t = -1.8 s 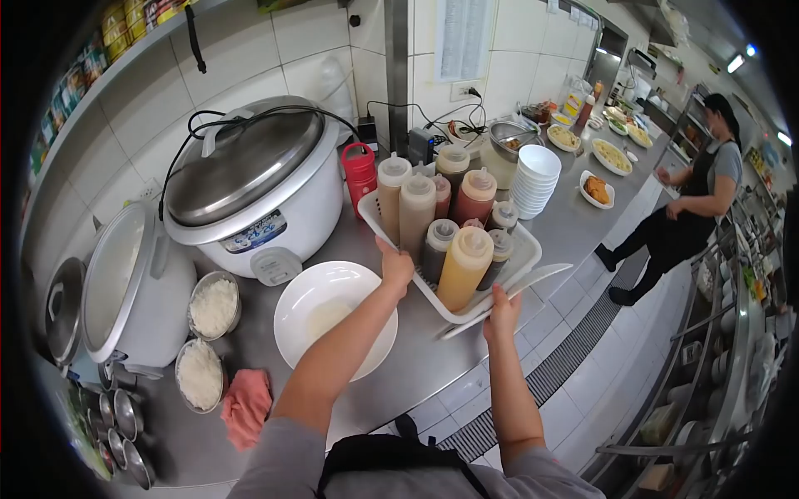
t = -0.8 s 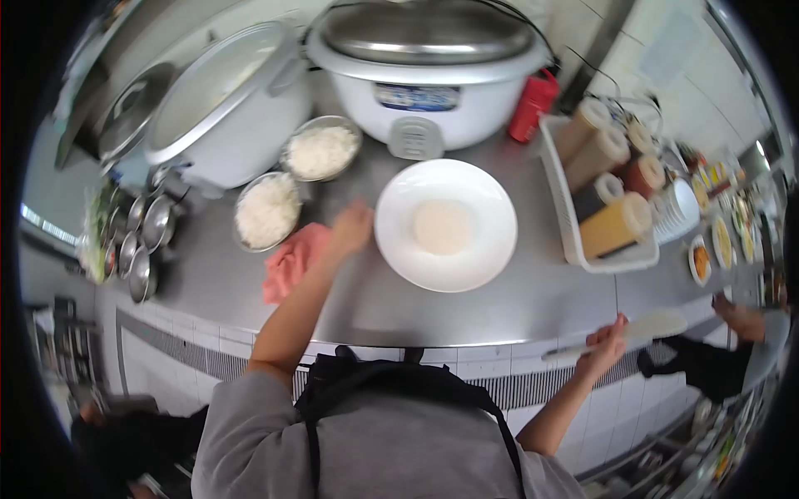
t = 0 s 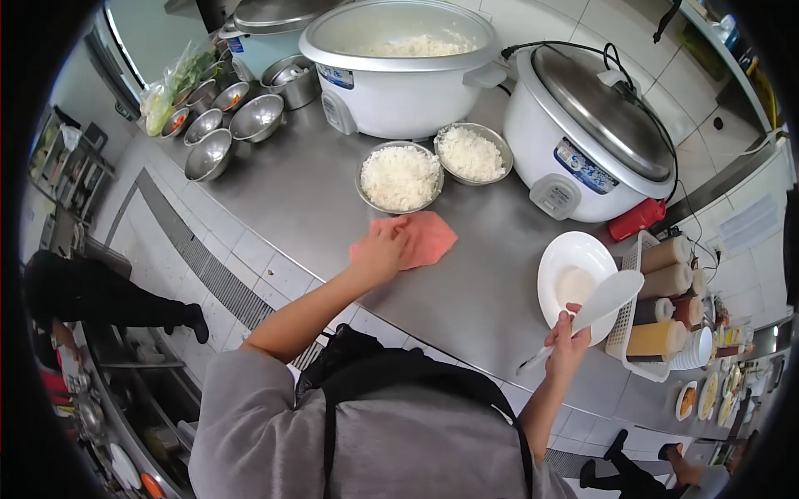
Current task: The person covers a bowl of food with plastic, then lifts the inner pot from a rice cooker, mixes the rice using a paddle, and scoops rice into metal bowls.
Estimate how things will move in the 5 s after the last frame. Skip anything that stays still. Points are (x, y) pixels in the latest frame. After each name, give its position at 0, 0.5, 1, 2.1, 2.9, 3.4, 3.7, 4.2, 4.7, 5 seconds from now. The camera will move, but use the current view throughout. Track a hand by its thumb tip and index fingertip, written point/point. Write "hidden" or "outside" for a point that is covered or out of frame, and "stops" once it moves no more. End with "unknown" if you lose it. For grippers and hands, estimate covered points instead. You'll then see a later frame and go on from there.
white rice paddle: (587, 317) (541, 315) (540, 379) (585, 382) (579, 285) (492, 64) (491, 30) (520, 15) outside (463, 100)
pink cloth: (418, 240) (493, 314) (586, 369) stops
metal bowl of rice: (399, 177) (399, 177) (417, 198) (515, 238) stops
large inner pot of rice: (399, 35) (399, 35) (399, 35) (399, 35) (399, 35) (399, 35) (398, 43) (404, 29) (325, 9) (254, 147)
left hand: (406, 246)/(407, 234) (482, 293)/(486, 276) (378, 197)/(379, 198) (429, 183)/(431, 184) (486, 221)/(496, 212) (277, 55)/(279, 49) (311, 25)/(311, 37) outside/(323, 6) outside (171, 84)/(186, 78)
right hand: (563, 309)/(569, 303) (531, 316)/(540, 307) (546, 387)/(554, 375) (571, 384)/(594, 373) (552, 294)/(570, 285) (474, 65)/(488, 74) (484, 33)/(500, 40) (501, 15)/(511, 20) outside (391, 150)/(450, 146)

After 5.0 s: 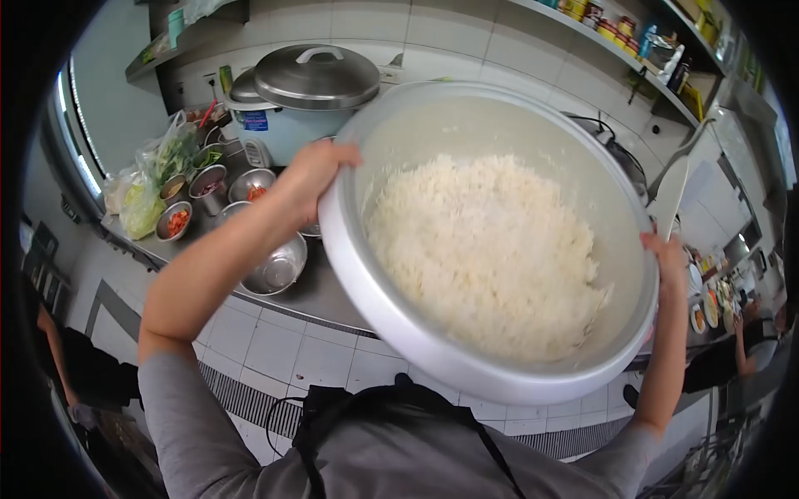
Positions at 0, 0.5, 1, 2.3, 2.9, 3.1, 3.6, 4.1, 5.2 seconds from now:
white rice paddle: (665, 212) (612, 326) (560, 283) (547, 274) (463, 238) (461, 261) (485, 227) (496, 290) (524, 272)
large inner pot of rice: (489, 240) (489, 302) (481, 300) (474, 292) (480, 299) stops
left hand: (358, 153)/(361, 150) (408, 233)/(403, 228) (402, 208)/(386, 202) (402, 273)/(379, 242) (409, 241)/(395, 218) (409, 240)/(396, 219) (410, 235)/(392, 217) (412, 232)/(394, 219) (423, 225)/(404, 208)
right hand: (645, 231)/(644, 224) (595, 329)/(599, 323) (568, 296)/(569, 275) (535, 283)/(526, 271) (445, 246)/(439, 242) (441, 278)/(439, 275) (486, 232)/(483, 219) (493, 291)/(484, 288) (530, 276)/(522, 271)

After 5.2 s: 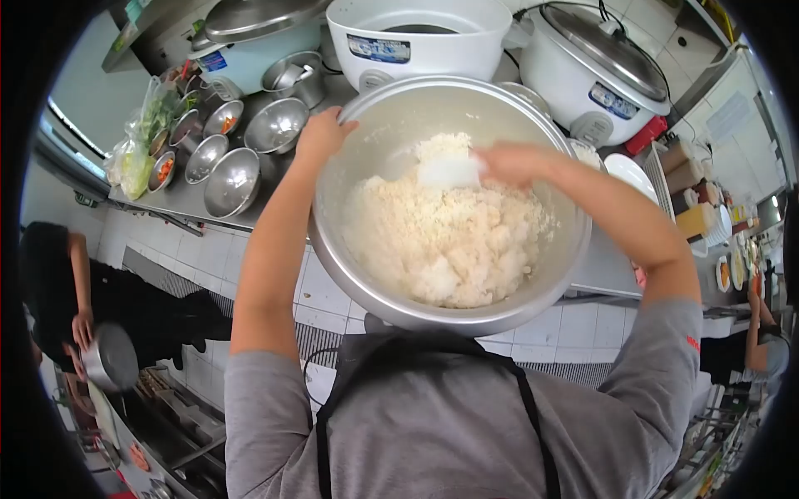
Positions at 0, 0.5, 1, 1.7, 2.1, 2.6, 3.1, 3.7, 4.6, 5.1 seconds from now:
white rice paddle: (481, 168) (479, 216) (476, 182) (473, 132) (481, 144) (444, 113) (376, 128) (422, 134) (444, 162) (450, 111)
large inner pot of rice: (449, 202) (450, 206) (445, 203) (448, 203) (446, 205) (437, 204) (426, 205) (439, 208) (444, 201) (437, 202)
left hand: (356, 122)/(339, 107) (358, 120)/(341, 110) (353, 118)/(339, 108) (354, 120)/(339, 107) (356, 117)/(341, 106) (349, 254)/(307, 228) (323, 224)/(315, 202) (321, 172)/(318, 158) (332, 141)/(316, 140) (325, 135)/(308, 139)
right hand: (487, 174)/(480, 168) (493, 214)/(479, 210) (478, 174)/(467, 162) (469, 143)/(458, 131) (470, 146)/(456, 143) (433, 115)/(432, 116) (373, 136)/(360, 140) (406, 149)/(397, 147) (444, 124)/(449, 109) (459, 72)/(454, 89)

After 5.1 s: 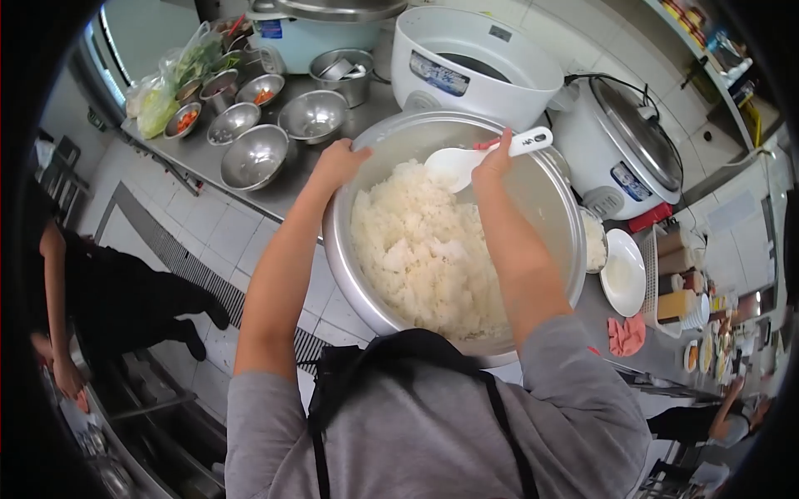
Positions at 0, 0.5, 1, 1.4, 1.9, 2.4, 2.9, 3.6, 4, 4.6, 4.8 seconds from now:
white rice paddle: (487, 155) (405, 150) (463, 220) (497, 167) (462, 192) (419, 228) (425, 187) (480, 178) (432, 156) (456, 178) (448, 178)
steel lid with handle: (337, 6) (337, 6) (337, 6) (337, 6) (337, 6) (337, 6) (337, 6) (337, 6) (337, 6) (337, 6) (307, 26)
left hand: (369, 143)/(349, 140) (371, 142)/(349, 143) (374, 142)/(355, 139) (375, 131)/(354, 139) (376, 135)/(357, 143) (382, 137)/(361, 139) (383, 141)/(366, 145) (387, 134)/(369, 132) (388, 132)/(371, 136) (328, 105)/(321, 108) (294, 63)/(271, 94)
right hand: (506, 121)/(497, 135) (396, 133)/(403, 144) (451, 225)/(463, 232) (511, 139)/(503, 151) (430, 191)/(447, 203) (382, 235)/(388, 246) (407, 164)/(411, 180) (463, 164)/(461, 185) (433, 126)/(429, 140) (445, 183)/(446, 198) (433, 193)/(440, 203)

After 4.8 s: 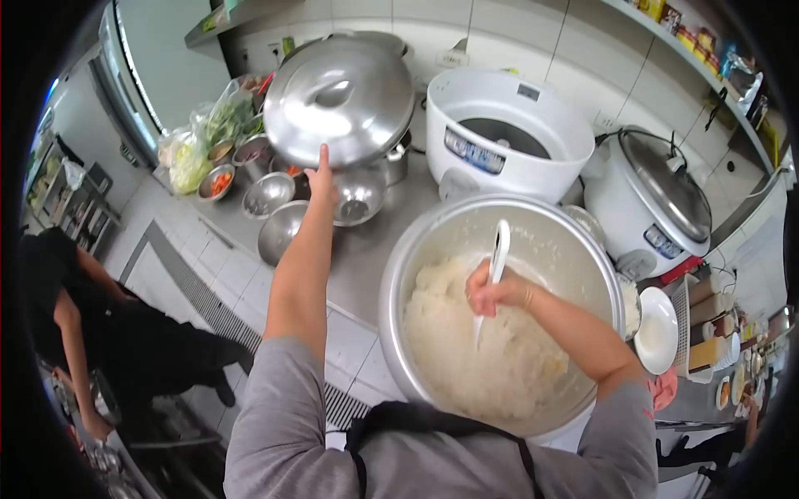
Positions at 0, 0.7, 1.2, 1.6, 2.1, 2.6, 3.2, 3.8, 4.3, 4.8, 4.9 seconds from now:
white rice paddle: (491, 281) (471, 260) (472, 255) (488, 256) (487, 230) (495, 285) (524, 346) (570, 309) (563, 316) (568, 303) (569, 326)
large inner pot of rice: (502, 314) (502, 314) (502, 314) (502, 314) (502, 314) (502, 314) (502, 314) (502, 319) (499, 321) (487, 315) (483, 317)
steel lid with handle: (338, 102) (297, 98) (308, 75) (370, 58) (383, 51) (386, 46) (419, 46) stops
left hand: (327, 142)/(306, 170) (307, 138)/(303, 141) (292, 68)/(284, 66) (367, 28)/(364, 25) (387, 25)/(391, 14) (364, 50)/(368, 35) (446, 165)/(455, 156) (464, 208)/(464, 206) (462, 208)/(461, 207) (404, 252)/(404, 247) (388, 292)/(390, 279)
right hand: (476, 298)/(483, 305) (459, 257)/(467, 266) (460, 252)/(459, 257) (471, 254)/(470, 260) (500, 209)/(548, 188) (535, 274)/(555, 245) (513, 341)/(518, 333) (562, 314)/(572, 305) (548, 311)/(559, 298) (562, 309)/(570, 296) (563, 316)/(572, 310)

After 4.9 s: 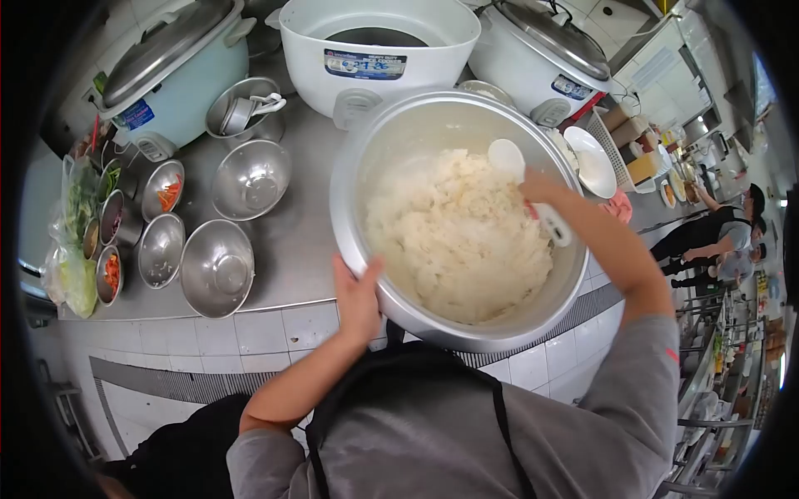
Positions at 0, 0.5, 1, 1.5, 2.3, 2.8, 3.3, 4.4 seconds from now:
white rice paddle: (529, 190) (554, 200) (494, 255) (523, 218) (489, 226) (503, 183) (533, 191) (450, 214)
left hand: (376, 255)/(362, 240) (324, 223)/(330, 215) (358, 186)/(350, 180) (359, 189)/(346, 163) (357, 187)/(344, 160) (356, 184)/(342, 158) (363, 240)/(347, 218) (353, 178)/(348, 171)
right hand: (521, 183)/(524, 175) (550, 204)/(554, 189) (483, 259)/(488, 230) (513, 215)/(526, 200) (481, 225)/(478, 206) (501, 184)/(493, 170) (526, 184)/(531, 159) (453, 213)/(442, 191)

